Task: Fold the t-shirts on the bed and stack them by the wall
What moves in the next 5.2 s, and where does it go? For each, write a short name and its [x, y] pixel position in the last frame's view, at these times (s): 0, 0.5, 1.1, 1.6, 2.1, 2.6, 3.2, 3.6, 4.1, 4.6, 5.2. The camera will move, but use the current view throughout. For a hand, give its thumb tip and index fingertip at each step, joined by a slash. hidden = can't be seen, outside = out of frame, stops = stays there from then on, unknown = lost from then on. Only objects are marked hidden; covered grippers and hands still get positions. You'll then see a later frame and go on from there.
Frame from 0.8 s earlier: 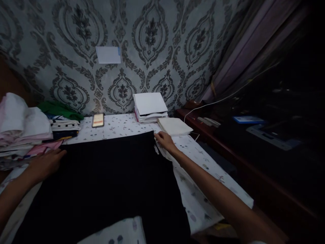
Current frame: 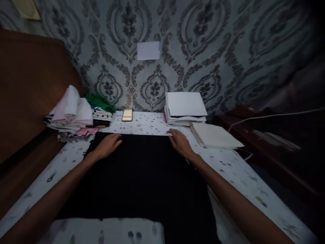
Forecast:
left hand: [121, 141]/[122, 138] [108, 139]/[107, 132] [87, 146]/[91, 147] [98, 148]/[105, 143] [95, 136]/[101, 132] [94, 138]/[94, 138] [94, 137]/[96, 133] [111, 142]/[108, 134] [111, 141]/[110, 133] [155, 164]/[160, 163] [155, 163]/[159, 164]
right hand: [171, 137]/[167, 133] [169, 138]/[171, 132] [170, 138]/[170, 133] [170, 138]/[170, 133] [170, 138]/[170, 133] [170, 138]/[170, 133] [170, 138]/[170, 133] [170, 138]/[170, 133] [183, 140]/[180, 136] [185, 170]/[178, 164] [193, 172]/[187, 174]

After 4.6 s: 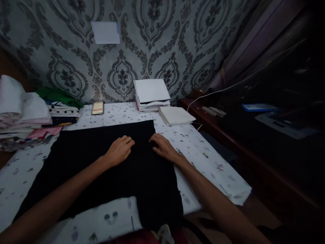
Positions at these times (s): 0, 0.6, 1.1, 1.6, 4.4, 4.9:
black t-shirt: [109, 166] [111, 166] [110, 165] [115, 170] [110, 149] [108, 150]
left hand: [129, 148]/[134, 146] [128, 147]/[133, 147] [129, 148]/[135, 146] outside/[171, 228] [60, 158]/[57, 159] [134, 133]/[135, 130]
right hand: [155, 147]/[149, 143] [160, 146]/[156, 149] [152, 151]/[161, 155] [156, 142]/[151, 145] [149, 133]/[150, 131] [154, 134]/[153, 131]

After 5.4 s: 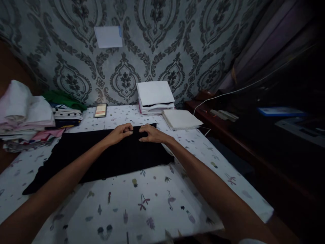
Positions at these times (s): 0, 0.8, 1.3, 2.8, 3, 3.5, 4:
left hand: [134, 133]/[132, 133] [147, 136]/[141, 135] [145, 130]/[140, 125] [136, 122]/[135, 120] [134, 132]/[133, 130] [131, 131]/[129, 131] [128, 136]/[127, 135]
right hand: [139, 140]/[138, 135] [149, 133]/[144, 123] [163, 153]/[162, 145] [139, 140]/[139, 133] [139, 140]/[139, 133] [138, 140]/[139, 133] [144, 132]/[143, 127]

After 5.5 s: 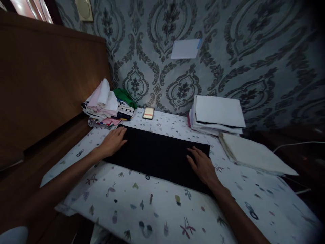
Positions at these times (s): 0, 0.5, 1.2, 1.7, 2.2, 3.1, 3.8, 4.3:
left hand: [125, 141]/[126, 132] [129, 143]/[126, 134] [127, 143]/[127, 136] [125, 143]/[125, 137] [111, 143]/[108, 144] [125, 145]/[123, 134] [119, 124]/[121, 123] [120, 127]/[121, 126]
right hand: [187, 156]/[187, 150] [189, 155]/[187, 148] [216, 186]/[216, 174] [206, 174]/[205, 163] [177, 164]/[179, 154] [177, 164]/[179, 154] [116, 169]/[117, 165] [108, 155]/[106, 154]

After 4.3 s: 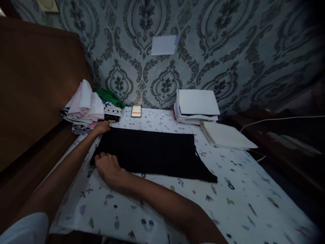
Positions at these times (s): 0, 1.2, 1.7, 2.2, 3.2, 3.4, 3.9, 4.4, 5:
black t-shirt: [147, 152] [165, 152] [166, 153] [166, 153] [161, 156] stops
left hand: [109, 129]/[109, 128] [154, 129]/[153, 129] [152, 136]/[152, 135] [152, 160]/[153, 146] [160, 140]/[155, 139] [155, 140]/[154, 139] [154, 137]/[152, 137] [155, 135]/[153, 136] [137, 129]/[137, 130]
right hand: [101, 163]/[98, 162] [154, 167]/[153, 155] [156, 170]/[157, 159] [157, 170]/[156, 161] [162, 134]/[158, 131] [161, 135]/[158, 131] [154, 136]/[154, 130] [156, 132]/[156, 131] [157, 137]/[154, 126]

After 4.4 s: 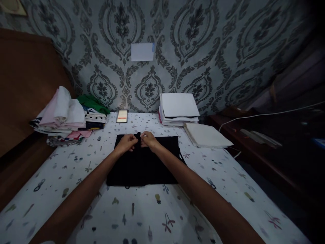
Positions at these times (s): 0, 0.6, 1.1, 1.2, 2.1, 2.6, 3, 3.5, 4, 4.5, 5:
left hand: [139, 140]/[137, 142] [121, 136]/[121, 137] [124, 136]/[126, 134] [129, 141]/[132, 138] [120, 135]/[120, 135] [123, 133]/[121, 134] [121, 134]/[122, 133] [120, 179]/[120, 167] [108, 182]/[110, 178] [99, 189]/[109, 185] [127, 160]/[127, 160]
right hand: [140, 137]/[140, 137] [142, 143]/[139, 132] [144, 144]/[139, 138] [142, 152]/[137, 147] [126, 147]/[131, 138] [124, 147]/[130, 138] [124, 147]/[130, 139] [124, 147]/[130, 139] [114, 151]/[117, 142] [114, 152]/[117, 142] [156, 155]/[152, 146]

